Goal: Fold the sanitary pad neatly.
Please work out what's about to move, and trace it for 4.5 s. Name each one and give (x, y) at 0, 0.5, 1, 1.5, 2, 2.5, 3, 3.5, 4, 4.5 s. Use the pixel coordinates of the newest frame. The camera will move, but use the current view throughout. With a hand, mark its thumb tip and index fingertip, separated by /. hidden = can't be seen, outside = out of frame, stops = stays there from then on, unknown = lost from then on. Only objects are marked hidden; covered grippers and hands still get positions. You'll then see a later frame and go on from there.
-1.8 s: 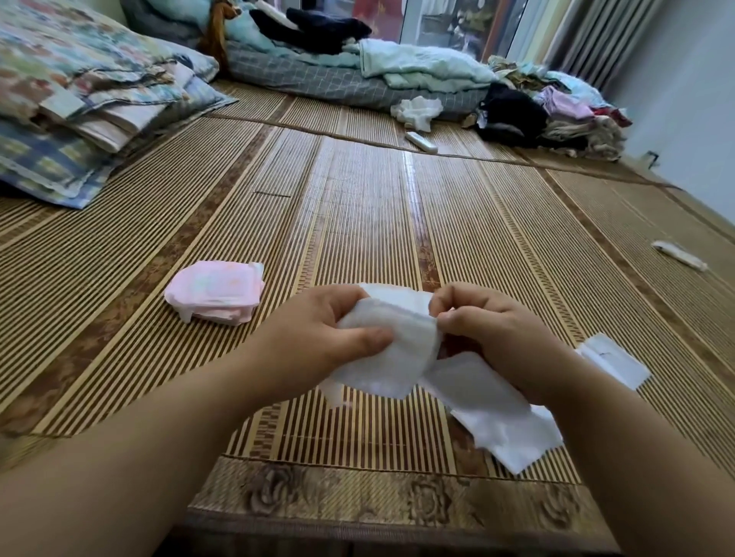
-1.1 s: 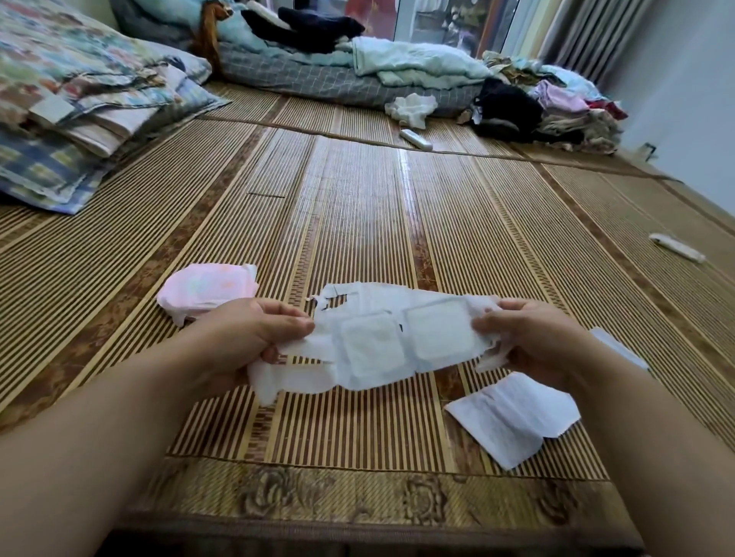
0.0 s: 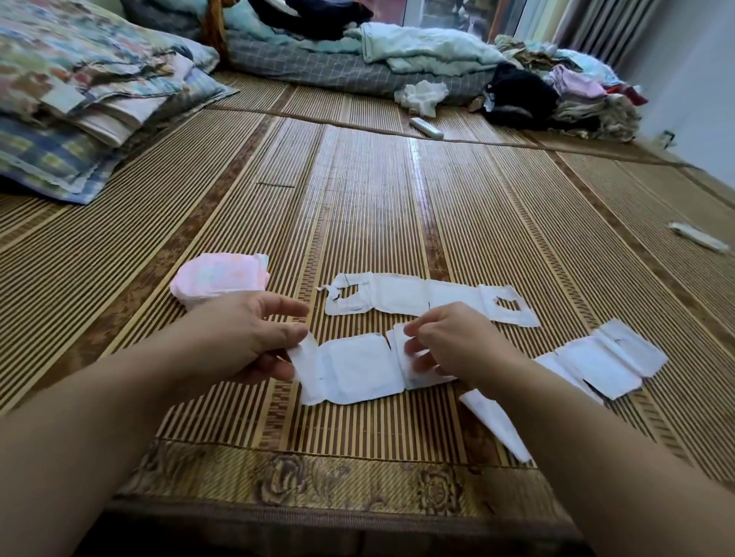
white pad with blue patterned back: (388, 363) (398, 360) (396, 362) (397, 363) (371, 372) (370, 368) (367, 337) (247, 244) (226, 268) (223, 269)
left hand: (306, 330)/(315, 311) (375, 323)/(379, 297) (343, 371)/(321, 365) (352, 358)/(334, 334) (359, 372)/(353, 340) (329, 363)/(342, 359) (352, 356)/(330, 301) (221, 251)/(226, 249) (207, 264)/(176, 260) (322, 306)/(321, 293)
right hand: (415, 335)/(404, 340) (461, 323)/(451, 319) (430, 352)/(450, 357) (431, 355)/(444, 341) (348, 340)/(356, 321) (366, 361)/(394, 335) (367, 340)/(365, 318) (384, 304)/(385, 293) (473, 299)/(470, 291) (358, 290)/(366, 288)

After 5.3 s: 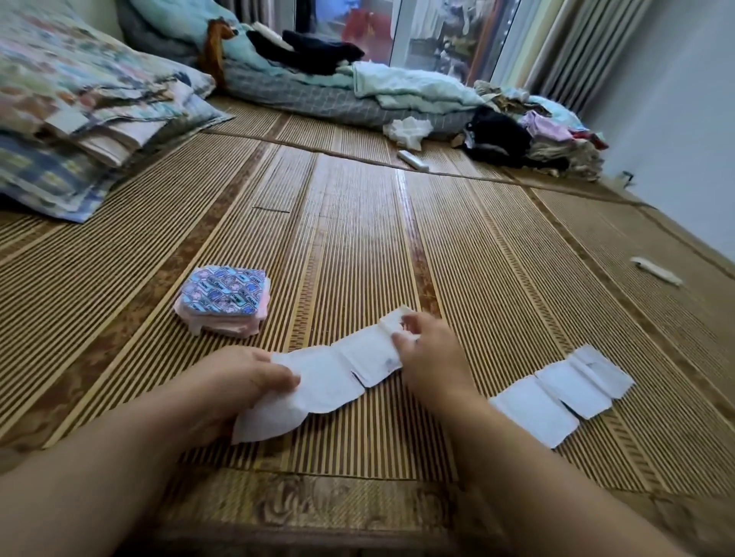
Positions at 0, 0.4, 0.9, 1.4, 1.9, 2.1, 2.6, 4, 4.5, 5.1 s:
white pad with pink floral back: (342, 368) (338, 365) (397, 369) (388, 372) (400, 371) (403, 370) (396, 368) (390, 366) (386, 376) (365, 317)
left hand: (296, 383)/(293, 392) (295, 362)/(280, 371) (308, 369)/(302, 357) (293, 353)/(286, 360) (372, 348)/(376, 346) (376, 349)/(383, 349) (349, 369)/(317, 351) (365, 343)/(361, 334) (378, 347)/(390, 359) (332, 309)/(349, 294)
right hand: (394, 326)/(396, 316) (417, 332)/(427, 340) (496, 341)/(500, 339) (398, 354)/(401, 347) (423, 347)/(420, 343) (425, 351)/(422, 347) (431, 361)/(455, 373) (421, 327)/(417, 309) (384, 332)/(374, 326) (381, 334)/(375, 320)

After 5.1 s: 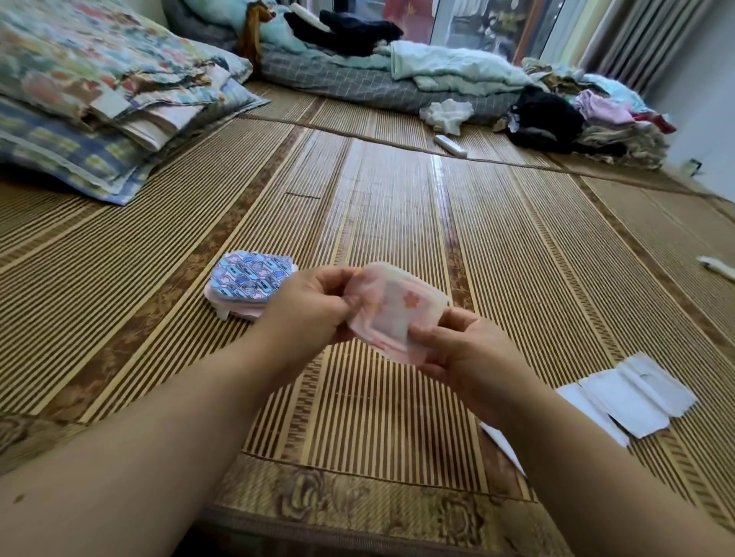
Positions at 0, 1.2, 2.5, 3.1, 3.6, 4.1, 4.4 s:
white pad with pink floral back: (395, 312) (253, 271) stops
white pad with pink floral back: (591, 408) (597, 426) (446, 382) (429, 365) (431, 368) (429, 367) (421, 367)
left hand: (360, 301)/(378, 287) (408, 354)/(418, 332) (352, 349)/(356, 332) (334, 345)/(333, 342) stops
right hand: (411, 332)/(405, 316) (506, 449)/(521, 443) (525, 397)/(556, 399) (518, 355)/(525, 338) (507, 351)/(487, 348) (500, 325)/(501, 323) (461, 315)/(444, 337)

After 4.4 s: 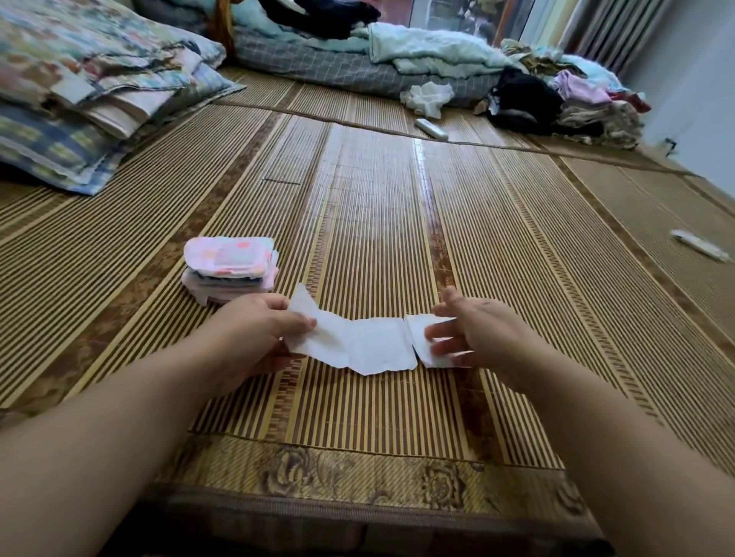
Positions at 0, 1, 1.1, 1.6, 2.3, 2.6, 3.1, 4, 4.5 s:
white pad with pink floral back: (402, 342) (410, 344) (412, 343) (413, 342) (415, 341) (417, 342) (415, 342) (398, 329) (381, 338)
left hand: (317, 321)/(317, 328) (384, 308)/(386, 308) (381, 310)/(384, 310) (361, 302)/(365, 301) (394, 316)/(401, 319) (397, 291)/(403, 303) (369, 351)/(332, 327) (381, 320)/(375, 312) (364, 313)/(382, 325)
right hand: (441, 291)/(425, 314) (454, 326)/(463, 319) (455, 330)/(459, 334) (461, 308)/(453, 321) (472, 325)/(467, 320) (474, 323)/(467, 319) (459, 349)/(465, 346) (425, 297)/(425, 303) (400, 338)/(360, 325)

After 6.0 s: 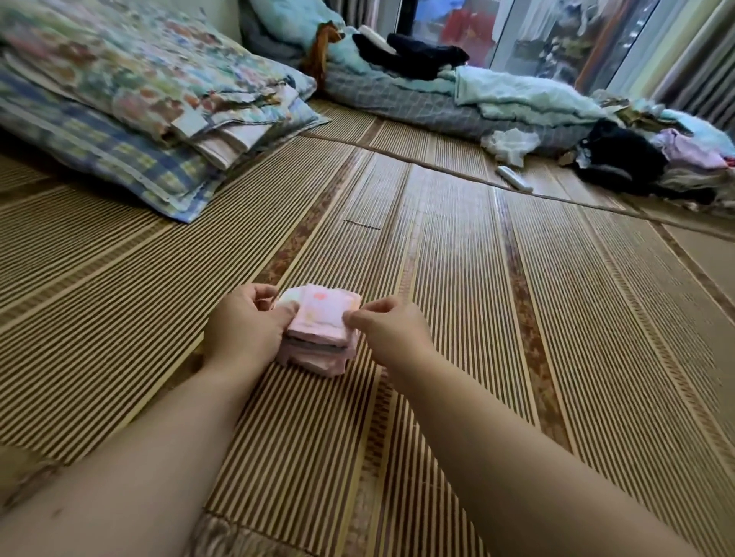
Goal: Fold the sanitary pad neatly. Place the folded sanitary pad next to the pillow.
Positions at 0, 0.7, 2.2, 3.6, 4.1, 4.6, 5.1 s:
white pad with blue patterned back: (315, 345) (315, 357) (492, 466) (391, 435) outside hidden hidden
white pad with pink floral back: (316, 336) (308, 345) (518, 473) hidden hidden hidden hidden
white pad with pink floral back: (320, 312) (311, 310) (486, 428) (379, 368) outside hidden hidden
stack of folded pink pads: (316, 359) (317, 370) (492, 497) (392, 443) hidden hidden hidden
left hand: (292, 297)/(278, 290) (295, 314)/(282, 297) (476, 516)/(470, 407) (352, 352)/(354, 349) outside unknown
right hand: (343, 314)/(355, 317) (303, 310)/(327, 328) (470, 536)/(550, 395) (392, 365)/(380, 377) outside unknown

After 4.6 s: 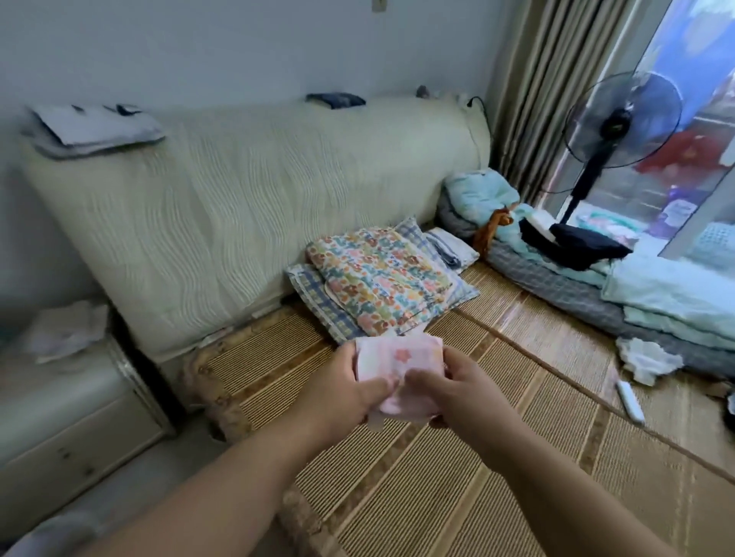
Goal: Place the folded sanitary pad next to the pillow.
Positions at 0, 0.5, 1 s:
white pad with pink floral back: (399, 370) (229, 265) (275, 268)
left hand: (394, 379)/(384, 358) (218, 279)/(222, 252) (268, 276)/(270, 245)
right hand: (407, 371)/(410, 357) (230, 269)/(239, 258) (274, 269)/(279, 263)

